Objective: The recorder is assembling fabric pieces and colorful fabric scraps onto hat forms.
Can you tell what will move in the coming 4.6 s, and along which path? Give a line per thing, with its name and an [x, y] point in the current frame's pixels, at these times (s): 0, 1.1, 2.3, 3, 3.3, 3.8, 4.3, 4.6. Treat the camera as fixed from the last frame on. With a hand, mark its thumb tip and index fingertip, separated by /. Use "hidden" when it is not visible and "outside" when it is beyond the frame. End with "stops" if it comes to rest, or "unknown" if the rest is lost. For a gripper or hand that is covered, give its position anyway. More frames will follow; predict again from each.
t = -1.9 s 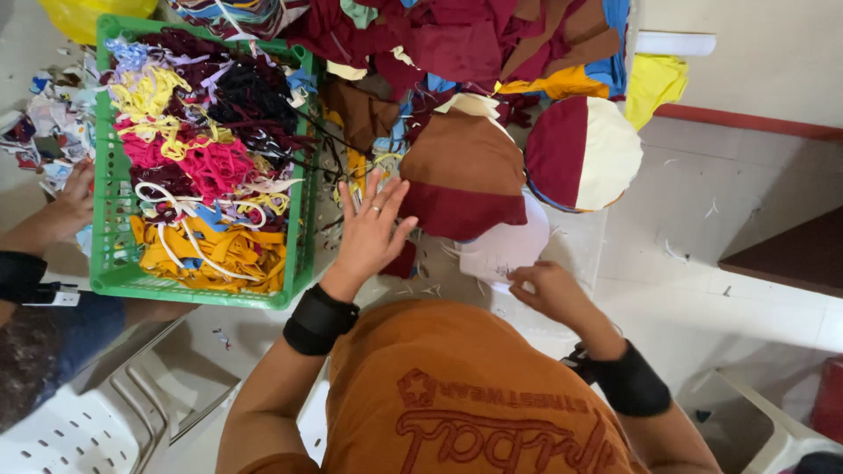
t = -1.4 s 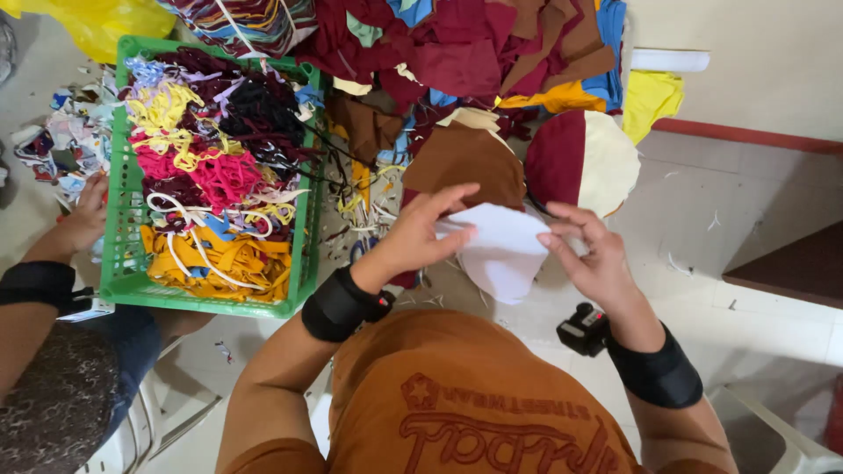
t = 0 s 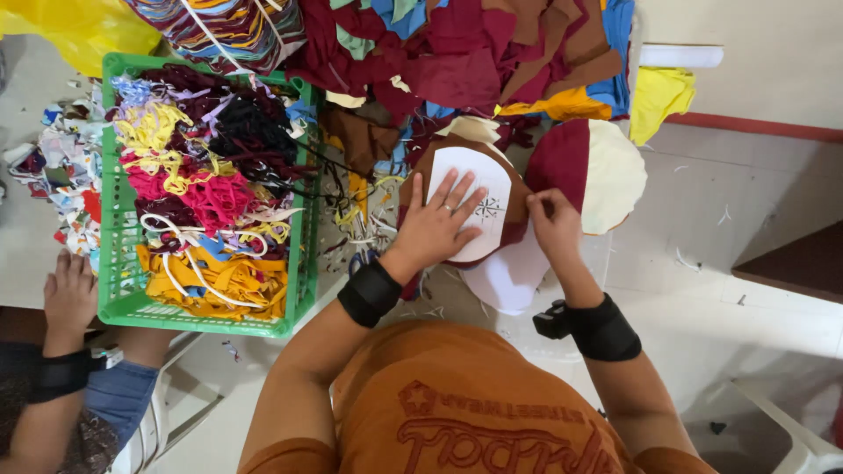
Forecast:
left hand: [479, 231]/[482, 190] [461, 219]/[445, 176] [473, 235]/[475, 196] [448, 226]/[436, 186] [448, 223]/[431, 181] [404, 170]/[379, 123] [420, 89]/[427, 38] [441, 45]/outside
right hand: [531, 197]/[536, 200] [477, 223]/[494, 180] [518, 192]/[513, 168] [462, 229]/[480, 183] [464, 227]/[483, 181] [570, 193]/[590, 154] [686, 93]/[697, 64] [679, 24]/[688, 8]

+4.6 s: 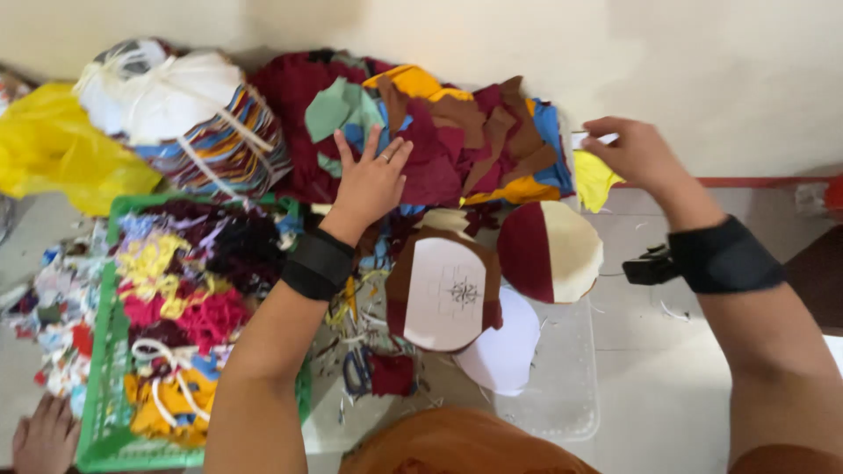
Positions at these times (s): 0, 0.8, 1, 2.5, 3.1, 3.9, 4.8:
blue fabric piece: [551, 145] [547, 158] [547, 161] [578, 122] [571, 127] [492, 304] [415, 307]
left hand: [401, 178]/[407, 143] [520, 185]/[528, 189] [528, 194]/[529, 197] [556, 97]/[552, 91] [502, 112]/[500, 101] [403, 334]/[401, 330] [361, 285]/[360, 285]
right hand: [583, 142]/[587, 129] [560, 200]/[542, 175] [565, 191]/[553, 170] [610, 106]/[616, 108] [644, 103]/[655, 98] [546, 269]/[546, 256] [465, 320]/[454, 275]

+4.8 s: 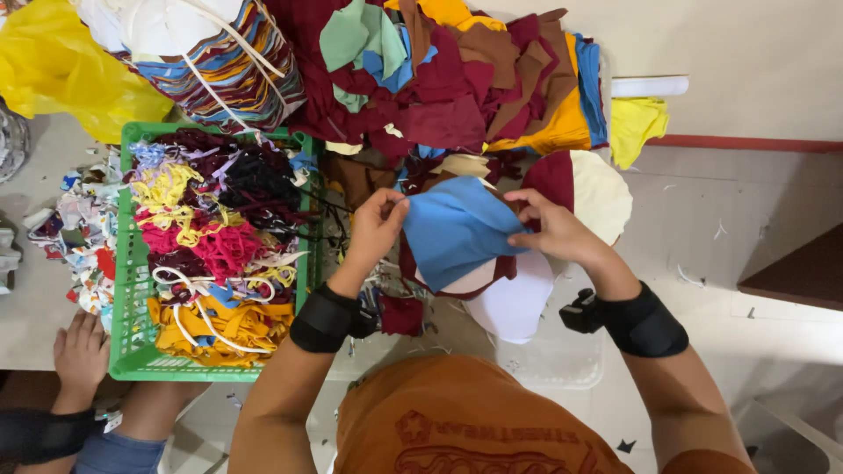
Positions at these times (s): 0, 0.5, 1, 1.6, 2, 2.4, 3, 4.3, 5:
left hand: [407, 203]/[405, 203] [410, 208]/[409, 208] [404, 202]/[404, 201] [396, 239]/[393, 233] [400, 242]/[394, 227] [401, 243]/[395, 225] [454, 273]/[445, 251] [464, 277]/[463, 220] [464, 282]/[470, 221]
right hand: [512, 245]/[504, 200] [512, 248]/[519, 220] [536, 206]/[538, 209] [511, 232]/[520, 208] [517, 256]/[524, 224] [530, 245]/[529, 220] [520, 237]/[512, 222] [520, 265]/[523, 241] [514, 256]/[509, 245]

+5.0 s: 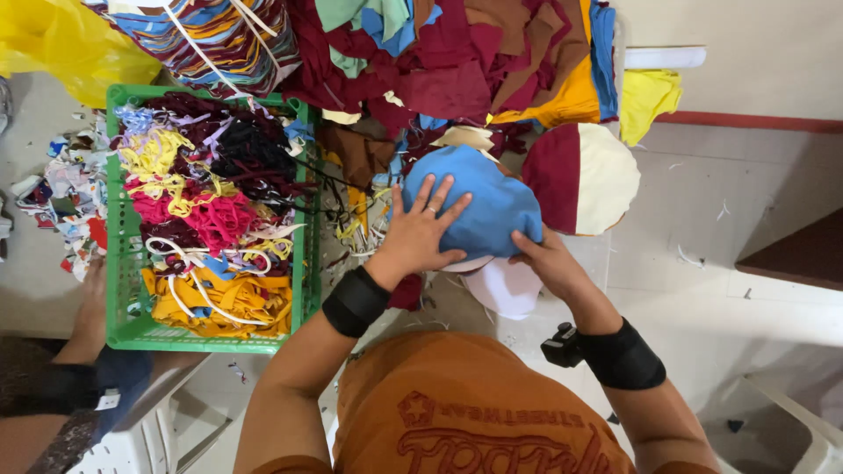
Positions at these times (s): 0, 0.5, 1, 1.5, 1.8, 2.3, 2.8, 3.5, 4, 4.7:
blue fabric piece: [472, 204] [467, 206] [461, 201] [465, 205] [476, 208] [461, 211] [457, 213] [456, 212] [457, 215] [461, 224]
left hand: [461, 260]/[469, 197] [461, 261]/[467, 195] [456, 230]/[465, 193] [459, 244]/[464, 192] [479, 242]/[476, 188] [462, 233]/[446, 176] [437, 271]/[421, 179] [392, 221]/[391, 194] [432, 225]/[438, 198] [453, 225]/[438, 182]
right hand: [514, 234]/[508, 222] [501, 250]/[503, 233] [497, 256]/[493, 255] [511, 239]/[512, 244] [531, 233]/[538, 226] [486, 236]/[494, 202] [455, 273]/[454, 205] [442, 279]/[448, 205] [454, 248]/[465, 195] [468, 227]/[480, 185]

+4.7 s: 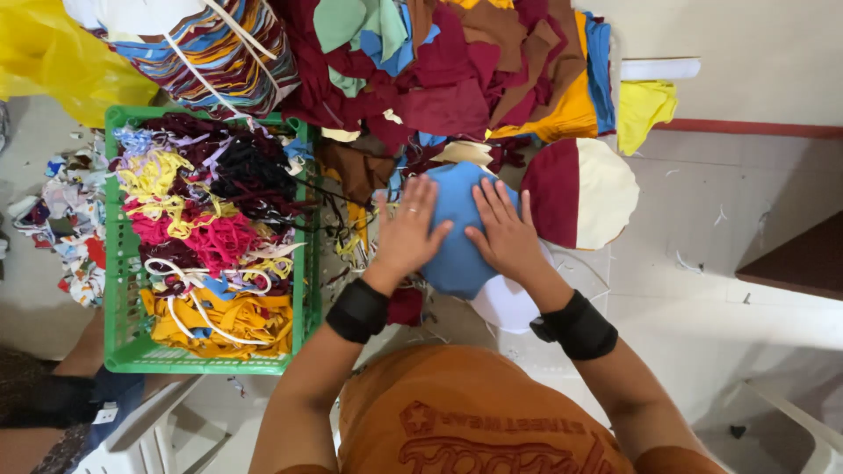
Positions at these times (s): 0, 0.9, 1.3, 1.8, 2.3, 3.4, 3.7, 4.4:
blue fabric piece: [460, 226] [467, 221] [466, 223] [461, 227] [448, 241] stops
bunch of pink and yellow fabric strips: [217, 242] [217, 242] [217, 242] [217, 242] [217, 242] [209, 233] [235, 208] [317, 264]
left hand: [452, 228]/[437, 185] [457, 221]/[454, 179] [460, 251]/[454, 202] [432, 259]/[414, 196] [387, 248]/[369, 211] [265, 222]/[212, 189] [251, 223]/[232, 208] [317, 270]/[298, 245]
right hand: [466, 230]/[478, 189] [464, 247]/[490, 189] [464, 253]/[493, 193] [462, 264]/[483, 199] [448, 289]/[450, 250] [371, 317]/[357, 293] [346, 307]/[334, 279] [314, 272]/[294, 235]

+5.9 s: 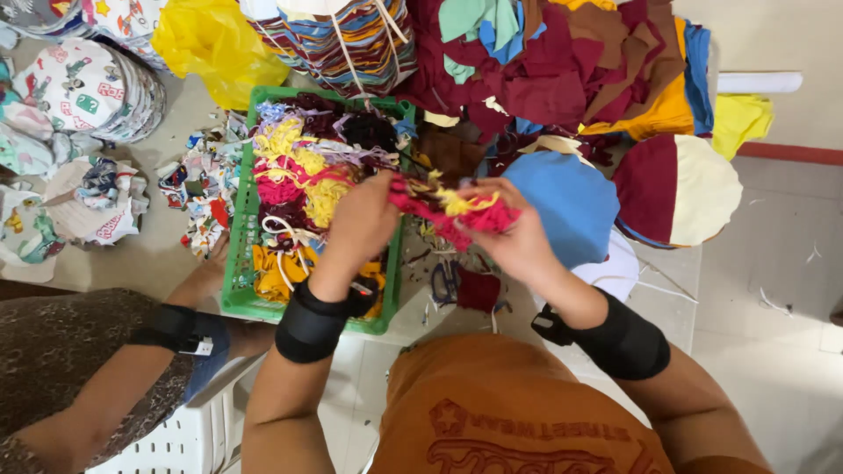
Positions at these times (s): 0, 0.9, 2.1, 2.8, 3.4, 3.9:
bunch of pink and yellow fabric strips: [448, 211] [516, 204] [505, 206] [508, 210] [526, 196] [515, 199]
dark-handled scissors: [444, 278] [444, 278] [448, 274] [435, 278] [431, 268] [424, 264]
left hand: [386, 198]/[388, 176] [387, 212]/[391, 189] [445, 275]/[443, 270] [439, 279]/[412, 272] [424, 287]/[413, 276] [435, 284]/[411, 278]
right hand: [461, 222]/[466, 194] [534, 208]/[547, 186] [513, 207]/[524, 190] [518, 212]/[532, 190] [537, 196]/[554, 175] [528, 196]/[540, 171]

